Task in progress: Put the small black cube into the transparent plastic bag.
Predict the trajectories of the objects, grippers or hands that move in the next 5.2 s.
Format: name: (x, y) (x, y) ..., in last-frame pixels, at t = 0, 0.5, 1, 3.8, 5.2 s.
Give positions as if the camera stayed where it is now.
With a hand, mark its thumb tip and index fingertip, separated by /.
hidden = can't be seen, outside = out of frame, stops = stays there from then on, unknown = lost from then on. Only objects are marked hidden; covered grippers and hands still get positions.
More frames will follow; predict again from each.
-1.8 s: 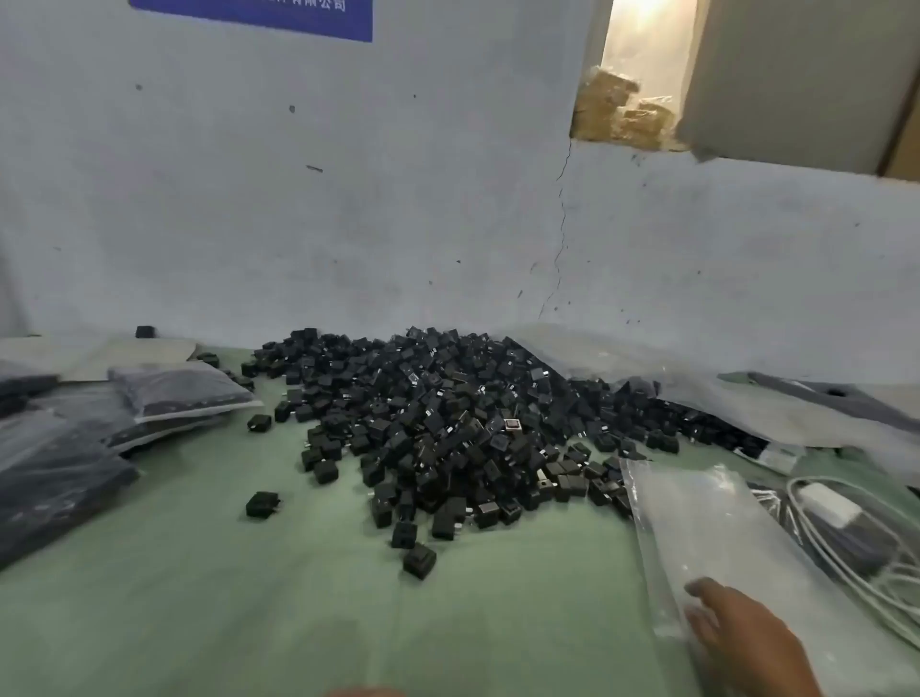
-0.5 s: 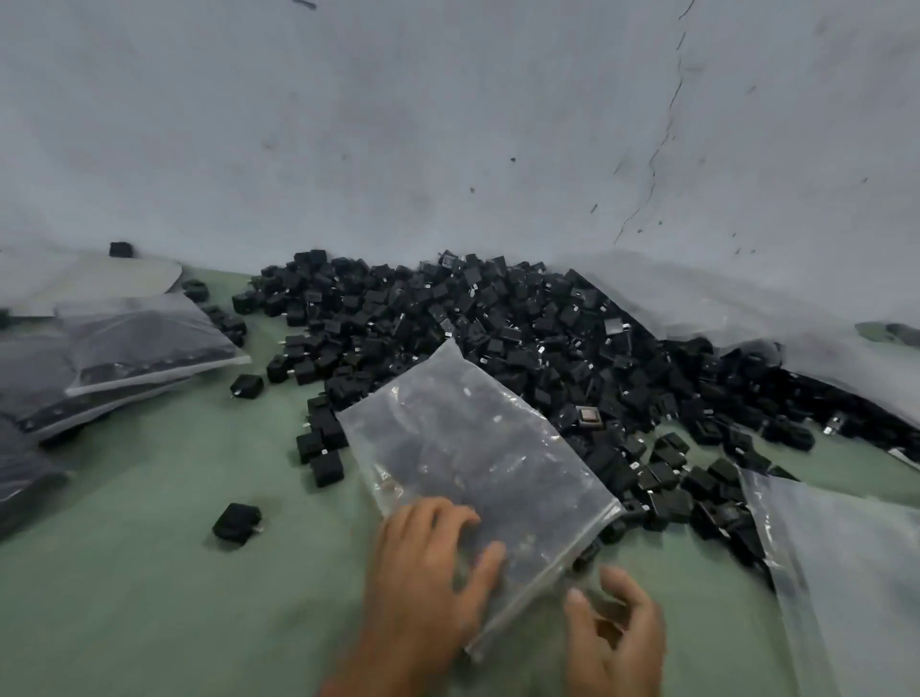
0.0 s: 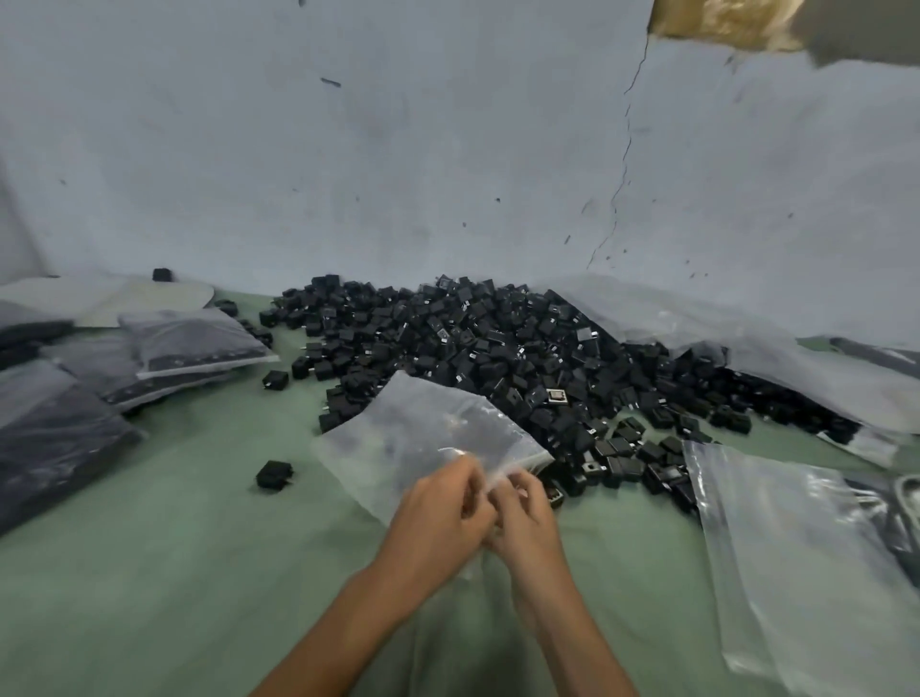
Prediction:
transparent plastic zip bag: (424, 453) (424, 503) (310, 500) (465, 583) (452, 585)
left hand: (487, 492)/(477, 494) (462, 562)/(467, 534) (352, 507)/(368, 485) (300, 508)/(300, 500) (306, 522)/(305, 536)

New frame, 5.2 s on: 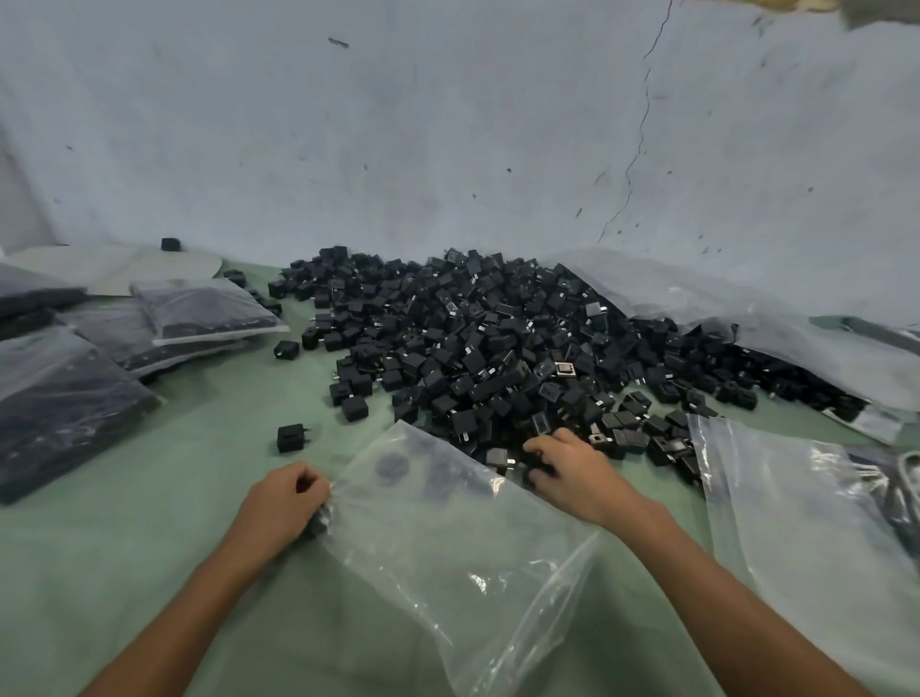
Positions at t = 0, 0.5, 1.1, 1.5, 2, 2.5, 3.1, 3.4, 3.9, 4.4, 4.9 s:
small black cube adapter: (536, 463) (547, 479) (566, 664) (411, 522) (356, 509) (342, 506) (336, 511) (331, 517) stops
small black cube adapter: hidden hidden hidden hidden hidden hidden hidden hidden hidden (575, 432) (492, 611)
left hand: (320, 484)/(320, 497) (319, 487)/(320, 498) (320, 483)/(321, 497) (321, 485)/(320, 497) (325, 474)/(321, 494) (337, 467)/(330, 495) (344, 469)/(327, 496) stops
right hand: (536, 469)/(525, 448) (531, 493)/(539, 473) (544, 677)/(534, 644) (411, 535)/(407, 533) (346, 519)/(355, 500) (344, 506)/(350, 509) (367, 510)/(361, 525) (340, 552)/(346, 547) (605, 486)/(587, 477) (558, 434)/(562, 422) (490, 620)/(468, 596)

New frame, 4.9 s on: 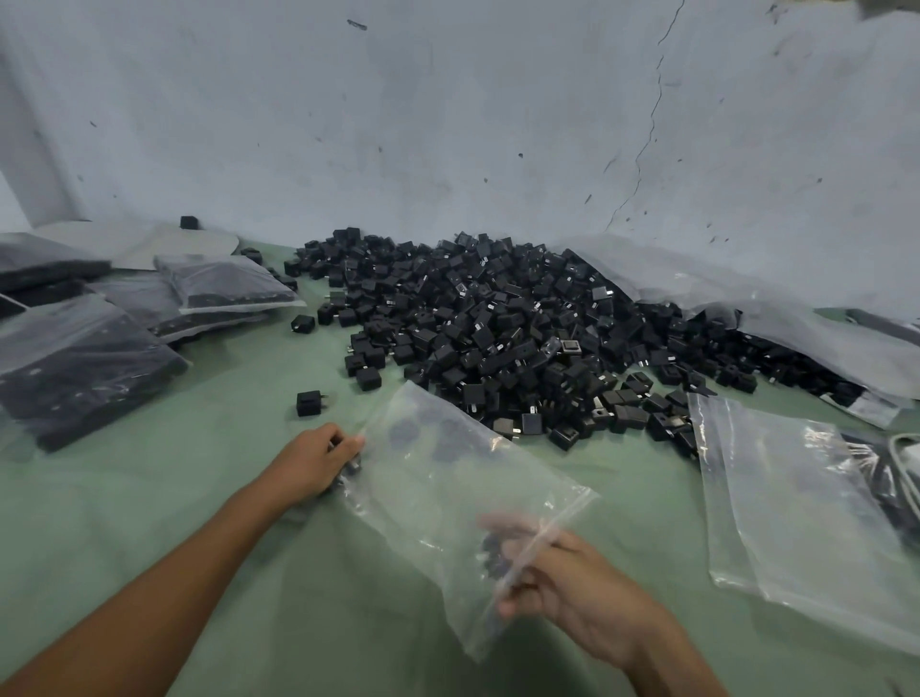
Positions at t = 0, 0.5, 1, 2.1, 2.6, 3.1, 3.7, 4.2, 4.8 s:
transparent plastic zip bag: (460, 506) (468, 485) (467, 503) (470, 511) (463, 511) (460, 511) (457, 509) (456, 513) (461, 497)
small black cube adapter: (497, 553) (457, 480) (387, 456) (369, 465) (367, 461) stops
small black cube adapter: (532, 424) (532, 424) (532, 424) (532, 424) (532, 424) (532, 424) (534, 423) (564, 578) (451, 492)
left hand: (363, 434)/(347, 458) (363, 435)/(348, 457) (361, 435)/(347, 457) (367, 435)/(362, 447) (369, 412)/(351, 445) stops
right hand: (496, 560)/(475, 541) (454, 477)/(443, 473) (379, 443)/(379, 452) (355, 470)/(357, 463) (355, 474)/(371, 443) (527, 592)/(502, 585) (532, 430)/(531, 403) (566, 553)/(537, 561) (456, 489)/(432, 472)

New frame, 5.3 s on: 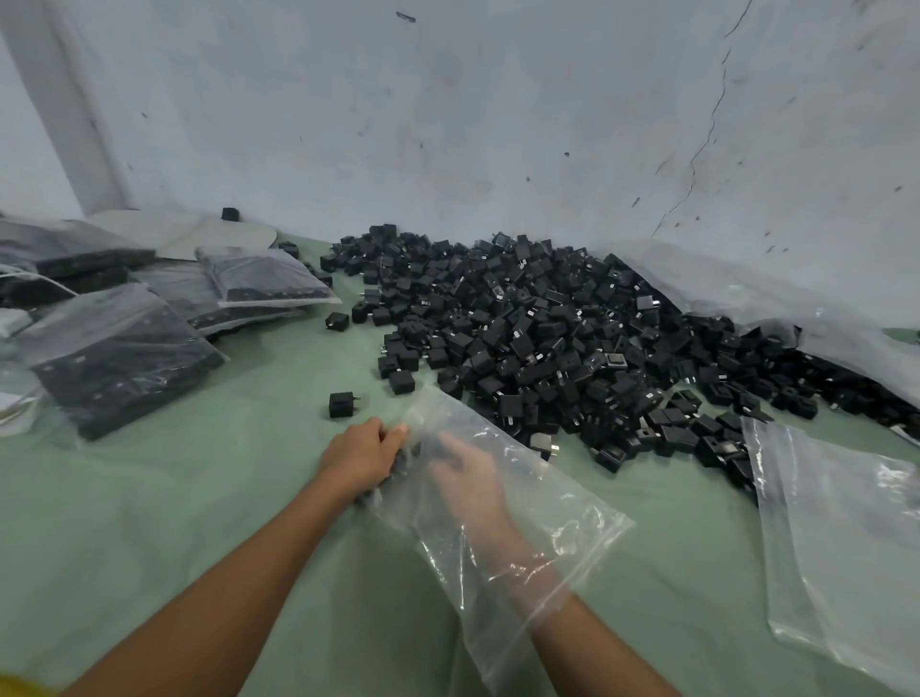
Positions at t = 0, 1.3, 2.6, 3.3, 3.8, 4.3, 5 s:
transparent plastic zip bag: (496, 520) (491, 541) (456, 543) (484, 540) (493, 539) (493, 542) (483, 538)
small black cube adapter: (428, 453) (390, 467) hidden hidden hidden hidden hidden
small black cube adapter: (342, 405) (342, 405) (354, 390) (550, 569) (425, 456) (408, 458) (401, 461)
right hand: (442, 473)/(419, 454) (434, 526)/(424, 484) (349, 396)/(356, 379) (552, 601)/(530, 574) (429, 471)/(423, 448) (414, 427)/(395, 427) (646, 524)/(623, 525)

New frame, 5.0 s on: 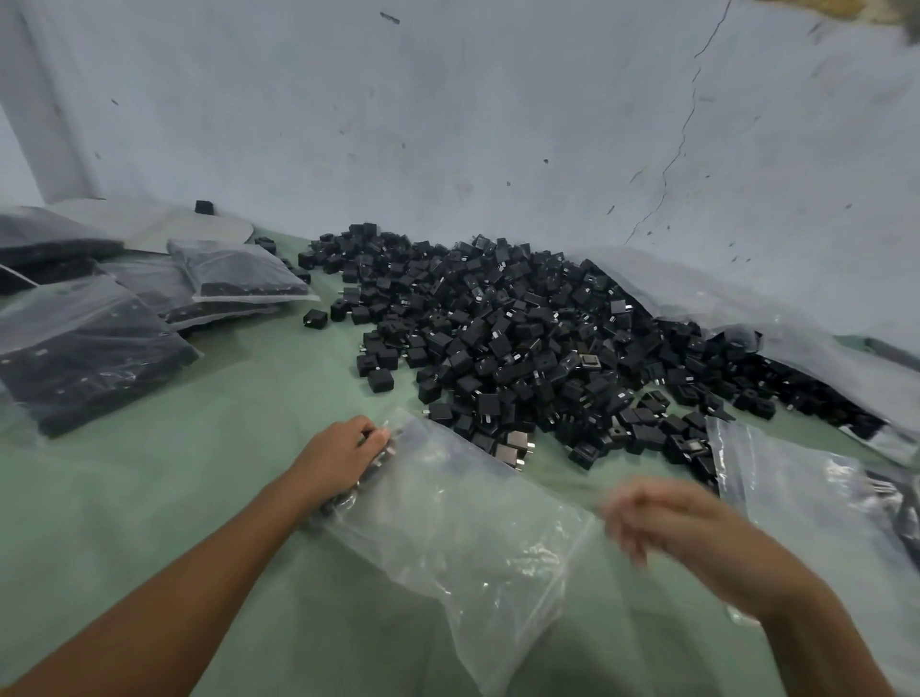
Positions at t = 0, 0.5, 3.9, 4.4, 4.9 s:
transparent plastic zip bag: (460, 535) (453, 537) (453, 553) stops
small black cube adapter: (517, 440) (507, 457) hidden hidden hidden
small black cube adapter: (506, 456) hidden hidden hidden (388, 456)
left hand: (384, 427)/(376, 443) (384, 426)/(376, 444) (393, 426)/(403, 432) (404, 431)/(400, 438) (401, 431)/(393, 431)
right hand: (616, 515)/(595, 517) (502, 475)/(496, 440) unknown

